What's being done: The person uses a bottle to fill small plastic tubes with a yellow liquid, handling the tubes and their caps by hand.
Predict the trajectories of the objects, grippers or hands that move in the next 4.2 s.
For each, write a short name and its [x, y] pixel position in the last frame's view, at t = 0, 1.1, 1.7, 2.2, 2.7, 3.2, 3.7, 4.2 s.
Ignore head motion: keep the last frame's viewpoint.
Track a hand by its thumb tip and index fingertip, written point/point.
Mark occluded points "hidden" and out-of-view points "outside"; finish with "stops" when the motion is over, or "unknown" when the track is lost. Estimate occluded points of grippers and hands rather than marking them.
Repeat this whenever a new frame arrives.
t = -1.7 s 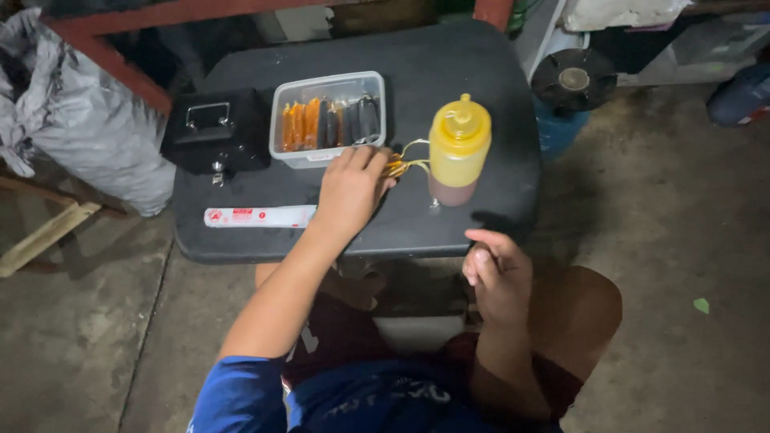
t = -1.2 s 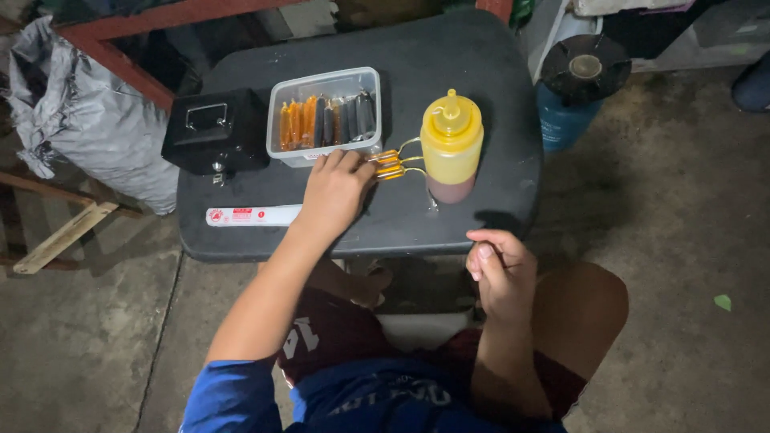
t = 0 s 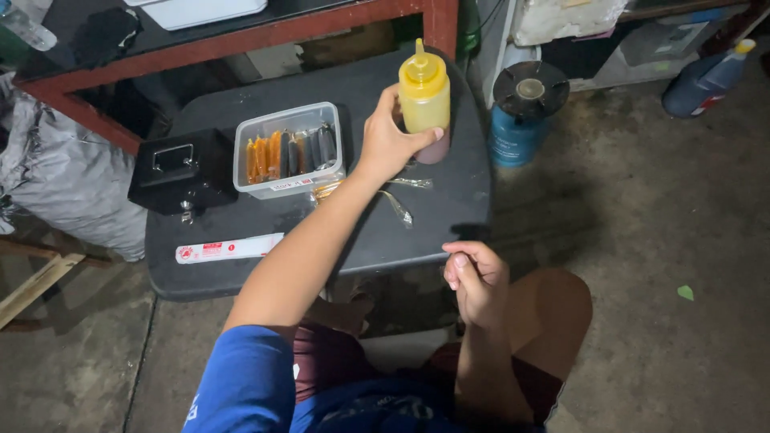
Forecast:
bunch of three orange-filled plastic tubes: [328, 190] [342, 196] [342, 201] stops
white pack of plastic sleeves with red print: [230, 249] [230, 249] [230, 249] [230, 249] [230, 249] [230, 249] [221, 255] [282, 288]
left hand: [439, 134]/[412, 88] [333, 220]/[319, 193] [327, 222]/[322, 196] [123, 384]/[99, 413] unknown
right hand: [457, 256]/[445, 249] [444, 256]/[435, 248] [449, 257]/[441, 249] [415, 257]/[408, 252] [351, 290]/[346, 284] [366, 289]/[360, 284] [364, 290]/[358, 283] [351, 292]/[344, 277]

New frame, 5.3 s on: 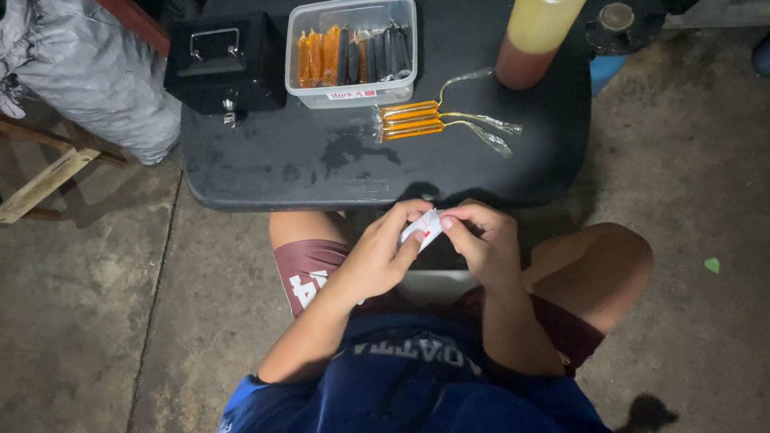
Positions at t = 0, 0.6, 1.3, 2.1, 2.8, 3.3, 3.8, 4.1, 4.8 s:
white pack of plastic sleeves with red print: [414, 236] [415, 233] [421, 243] [261, 162] [273, 146] stops
clear plastic tube sleeve: hidden [448, 201] [446, 218] [546, 223] [435, 278] [354, 317] [365, 313] [405, 311] [387, 308]
left hand: [417, 232]/[429, 205] [416, 228]/[436, 212] [432, 235]/[443, 229] [312, 153]/[303, 146] [363, 270]/[406, 271] [335, 262]/[347, 263] [352, 262]/[358, 269] [391, 298]/[381, 313] [392, 303]/[390, 313]
right hand: [443, 216]/[439, 215] [460, 204]/[447, 203] [451, 213]/[445, 230] [587, 190]/[570, 198] [389, 278]/[383, 276] [372, 390]/[378, 388] [389, 357]/[375, 348] [418, 288]/[430, 303] [380, 307]/[387, 310]

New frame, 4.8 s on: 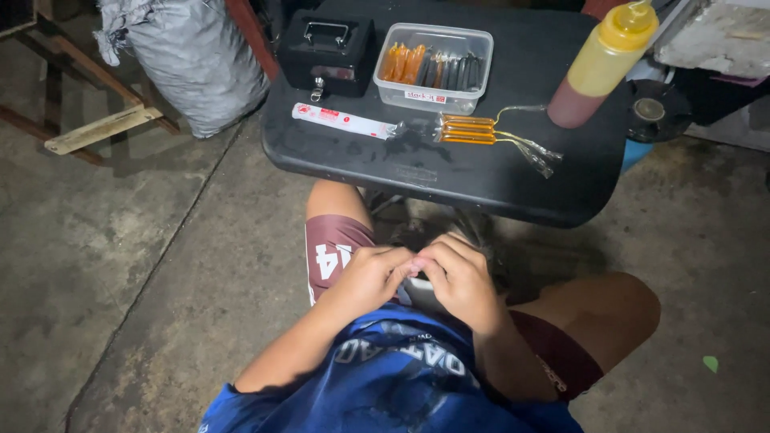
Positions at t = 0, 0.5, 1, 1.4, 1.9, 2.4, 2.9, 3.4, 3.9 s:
clear plastic tube sleeve: [415, 263] [426, 249] [414, 255] [423, 253] [425, 255] [433, 246] [435, 243] [438, 237] [447, 241]
right hand: [413, 255]/[417, 263] [436, 236]/[436, 246] [412, 265]/[413, 229] [424, 242]/[428, 247] [429, 238]/[428, 244] [452, 222]/[451, 229] [459, 216]/[455, 223] [466, 211]/[462, 216] [484, 204]/[483, 211]

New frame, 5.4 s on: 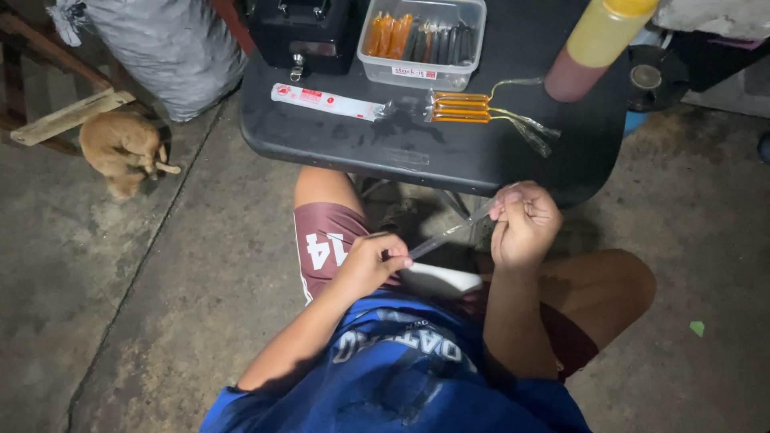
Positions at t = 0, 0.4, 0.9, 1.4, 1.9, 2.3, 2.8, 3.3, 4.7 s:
yellow squeeze bottle: [599, 36] [599, 36] [599, 36] [599, 36] [599, 36] [599, 36] [604, 36] [529, 141] [558, 141]
clear plastic tube sleeve: [450, 232] [437, 237] [424, 240] [411, 301] [402, 273] [387, 262] [394, 230] [407, 191] [412, 203]
left hand: [411, 261]/[409, 256] [403, 263]/[405, 235] [419, 245]/[431, 251] [428, 355]/[444, 325] [450, 405]/[451, 391] [420, 411]/[426, 385] [386, 250]/[401, 220] [407, 206]/[404, 197] [412, 211]/[409, 213]
right hand: [508, 188]/[508, 197] [478, 201]/[476, 204] [421, 242]/[425, 220] [493, 205]/[488, 186] [491, 209]/[484, 196] [596, 114]/[627, 102] [569, 62]/[639, 16] [519, 153]/[523, 118] [504, 153]/[494, 147]

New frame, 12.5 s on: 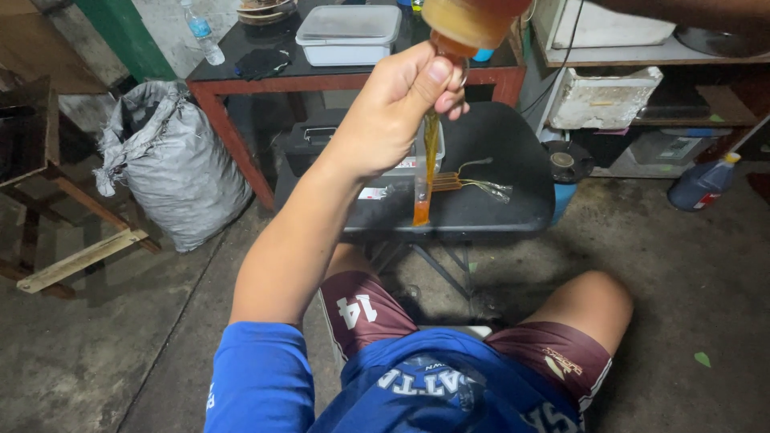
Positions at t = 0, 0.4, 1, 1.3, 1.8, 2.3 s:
yellow squeeze bottle: hidden [551, 37] [514, 118] stops
clear plastic tube sleeve: [427, 162] [424, 164] [431, 164] [428, 195] [445, 234] [458, 250]
left hand: [449, 62]/[448, 96] [449, 84]/[448, 111] [432, 123]/[437, 146] [427, 164]/[432, 185] [440, 205]/[455, 215] [455, 207]/[475, 218]

